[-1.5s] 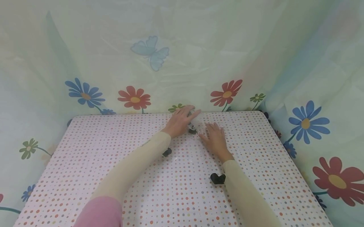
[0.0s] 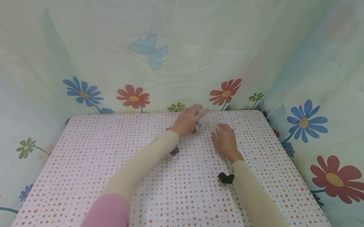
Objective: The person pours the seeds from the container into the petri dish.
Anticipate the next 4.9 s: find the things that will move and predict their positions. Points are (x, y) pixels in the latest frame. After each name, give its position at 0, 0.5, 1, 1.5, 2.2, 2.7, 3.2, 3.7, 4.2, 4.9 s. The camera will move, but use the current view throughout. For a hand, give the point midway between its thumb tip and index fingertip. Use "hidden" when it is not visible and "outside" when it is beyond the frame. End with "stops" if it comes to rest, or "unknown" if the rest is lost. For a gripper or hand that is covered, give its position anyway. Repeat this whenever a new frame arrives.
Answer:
clear plastic seed container: (197, 117) (199, 117) (200, 117) (200, 117) (201, 117) (204, 117) (206, 117) (209, 118) (211, 118) (214, 117)
left hand: (210, 115) (211, 114) (212, 114) (213, 115) (213, 114) (216, 115) (218, 116) (221, 116) (224, 118) (227, 118)

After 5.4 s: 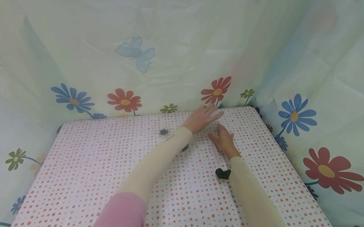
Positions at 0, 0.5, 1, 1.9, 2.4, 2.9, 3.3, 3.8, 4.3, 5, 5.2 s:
clear plastic seed container: (210, 115) (211, 117) (212, 118) (212, 117) (209, 117) (206, 117) (206, 117) (204, 119) (201, 120) (195, 121) (193, 122)
left hand: (223, 117) (224, 117) (224, 120) (223, 119) (219, 115) (214, 113) (212, 114) (208, 115) (205, 118) (200, 119) (199, 120)

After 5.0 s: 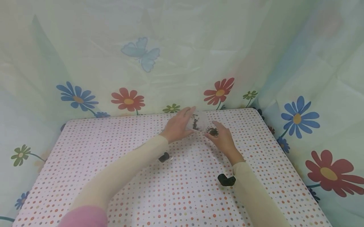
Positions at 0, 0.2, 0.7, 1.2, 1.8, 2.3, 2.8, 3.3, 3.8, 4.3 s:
clear plastic seed container: (198, 122) (195, 122) (189, 123) (183, 124) (176, 126) (166, 126) (157, 125) (148, 125) (142, 126) (136, 127)
left hand: (203, 119) (201, 120) (195, 121) (189, 123) (182, 125) (174, 124) (165, 124) (157, 125) unknown
right hand: (217, 127) (215, 128) (211, 128) (208, 128) (203, 129) (200, 130) (198, 130) (195, 131) (196, 130) (200, 130)

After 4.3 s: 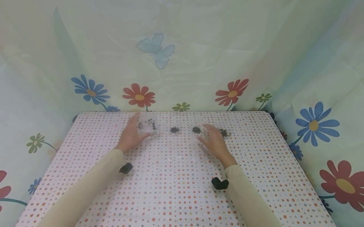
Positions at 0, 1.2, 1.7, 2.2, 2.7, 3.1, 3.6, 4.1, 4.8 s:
left hand: (153, 123) (147, 125) (146, 123) (150, 122) (158, 123) (163, 126) (169, 131) (172, 136) (176, 143)

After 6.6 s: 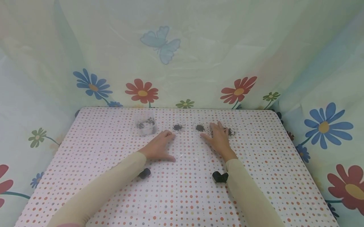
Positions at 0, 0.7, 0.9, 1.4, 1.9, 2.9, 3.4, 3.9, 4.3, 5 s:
clear petri dish lid: (172, 149) (172, 147) (172, 145) (173, 137) (175, 133) (176, 129) (177, 128) (177, 127) stops
left hand: (184, 148) (183, 146) (183, 144) (182, 138) (183, 134) (185, 129) (187, 128) (187, 127) stops

